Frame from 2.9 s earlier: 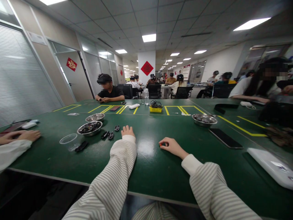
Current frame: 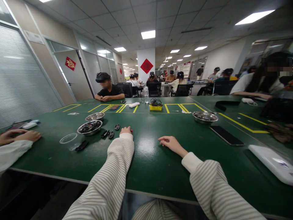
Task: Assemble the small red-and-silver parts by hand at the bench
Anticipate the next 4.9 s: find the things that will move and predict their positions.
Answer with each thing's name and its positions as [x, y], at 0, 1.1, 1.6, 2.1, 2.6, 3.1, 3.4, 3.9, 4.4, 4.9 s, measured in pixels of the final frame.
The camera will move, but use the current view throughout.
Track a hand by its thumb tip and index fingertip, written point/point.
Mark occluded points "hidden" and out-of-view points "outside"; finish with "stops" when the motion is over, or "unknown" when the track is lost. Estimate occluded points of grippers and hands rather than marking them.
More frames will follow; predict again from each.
small silver-and-dark-red switch body: hidden [127, 132] [140, 137] [154, 141] hidden hidden hidden [158, 141] [157, 140] [157, 138]
left hand: [130, 132]/[130, 129] [158, 140]/[159, 141] [132, 133]/[134, 132] [156, 143]/[158, 140] [158, 142]/[160, 139] [158, 142]/[160, 140] [158, 142]/[160, 140] [158, 142]/[158, 140] [159, 142]/[160, 140] [159, 140]/[160, 138]
right hand: [162, 142]/[158, 141] [166, 138]/[163, 137] [165, 140]/[164, 139] [164, 139]/[163, 138] [164, 139]/[165, 139] [164, 141]/[165, 140] [164, 142]/[163, 140] [163, 142]/[161, 140] [162, 141]/[161, 140] [162, 140]/[161, 138]

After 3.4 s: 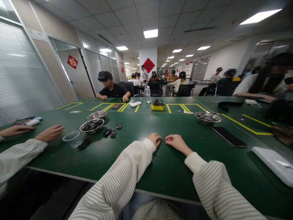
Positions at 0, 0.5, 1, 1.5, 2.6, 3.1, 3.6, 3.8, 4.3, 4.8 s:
small red cap: [166, 141] [165, 140] [163, 139] [164, 137] [163, 137] [163, 137] [162, 137] [162, 137] [150, 134] [140, 132]
left hand: [160, 141]/[162, 140] [160, 142]/[160, 140] [161, 142]/[162, 140] [161, 140]/[162, 138] [163, 139]/[163, 137] [163, 139]/[163, 137] [163, 141]/[164, 137] [163, 141]/[163, 138] [143, 133]/[143, 131] [131, 132]/[131, 130]

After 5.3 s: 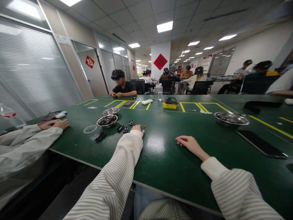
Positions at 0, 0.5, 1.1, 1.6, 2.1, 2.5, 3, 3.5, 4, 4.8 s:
small silver-and-dark-red switch body: hidden hidden [141, 130] [141, 130] [161, 134] [173, 140] [173, 138] [173, 138] [173, 138] hidden
small red cap: [144, 127] [157, 132] [179, 140] [179, 141] [178, 140] [175, 139] [175, 137] [175, 137] hidden hidden
left hand: [143, 131]/[140, 126] [156, 136]/[155, 131] [179, 147]/[179, 140] [159, 133]/[157, 129] [159, 135]/[159, 134] [174, 143]/[175, 140] [174, 140]/[174, 138] [175, 140]/[174, 138] [176, 140]/[176, 137] [156, 130]/[156, 129]

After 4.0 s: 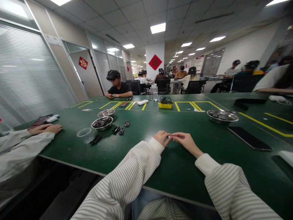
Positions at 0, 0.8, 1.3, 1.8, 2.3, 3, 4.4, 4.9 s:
small silver-and-dark-red switch body: [168, 137] hidden hidden hidden [138, 130] [154, 133] [168, 139] [168, 139]
left hand: [171, 139]/[171, 136] [151, 130]/[152, 129] [141, 129]/[141, 126] [146, 130]/[146, 130] [172, 143]/[174, 140] [154, 134]/[156, 132] [170, 141]/[171, 137] [170, 141]/[171, 138]

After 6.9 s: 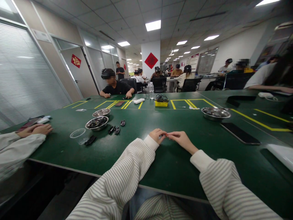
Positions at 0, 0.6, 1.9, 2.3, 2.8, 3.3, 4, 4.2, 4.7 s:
small silver-and-dark-red switch body: [163, 135] hidden [134, 130] [146, 133] [164, 138] [163, 137] hidden hidden hidden
small red cap: [166, 134] hidden hidden [170, 140] [167, 137] [167, 136] [152, 131] [149, 129] [142, 127]
left hand: [165, 137]/[166, 134] [141, 129]/[141, 129] [167, 142]/[170, 138] [135, 129]/[136, 128] [164, 140]/[166, 137] [164, 139]/[166, 136] [164, 137]/[165, 136] [146, 128]/[147, 128] [139, 130]/[138, 125]
right hand: [169, 137]/[166, 135] [169, 138]/[166, 135] [176, 138]/[170, 135] [170, 142]/[169, 141] [169, 139]/[166, 137] [168, 138]/[167, 136] [168, 138]/[168, 137] stops

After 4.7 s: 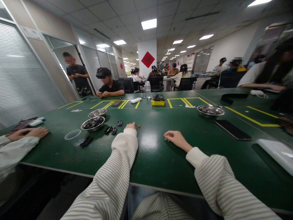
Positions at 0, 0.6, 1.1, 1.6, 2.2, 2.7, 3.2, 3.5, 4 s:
small silver-and-dark-red switch body: hidden [134, 129] [134, 129] [157, 134] [159, 135] [160, 136] [160, 135] hidden hidden
small red cap: [139, 126] [151, 132] [164, 138] [165, 136] [163, 134] [163, 135] [163, 135] [152, 131] [139, 126]
left hand: [136, 129]/[135, 124] [153, 134]/[153, 132] [146, 131]/[147, 126] [157, 136]/[157, 132] [162, 138]/[162, 133] [162, 137]/[162, 133] [160, 135]/[161, 134] [143, 127]/[143, 126] [137, 129]/[136, 125]

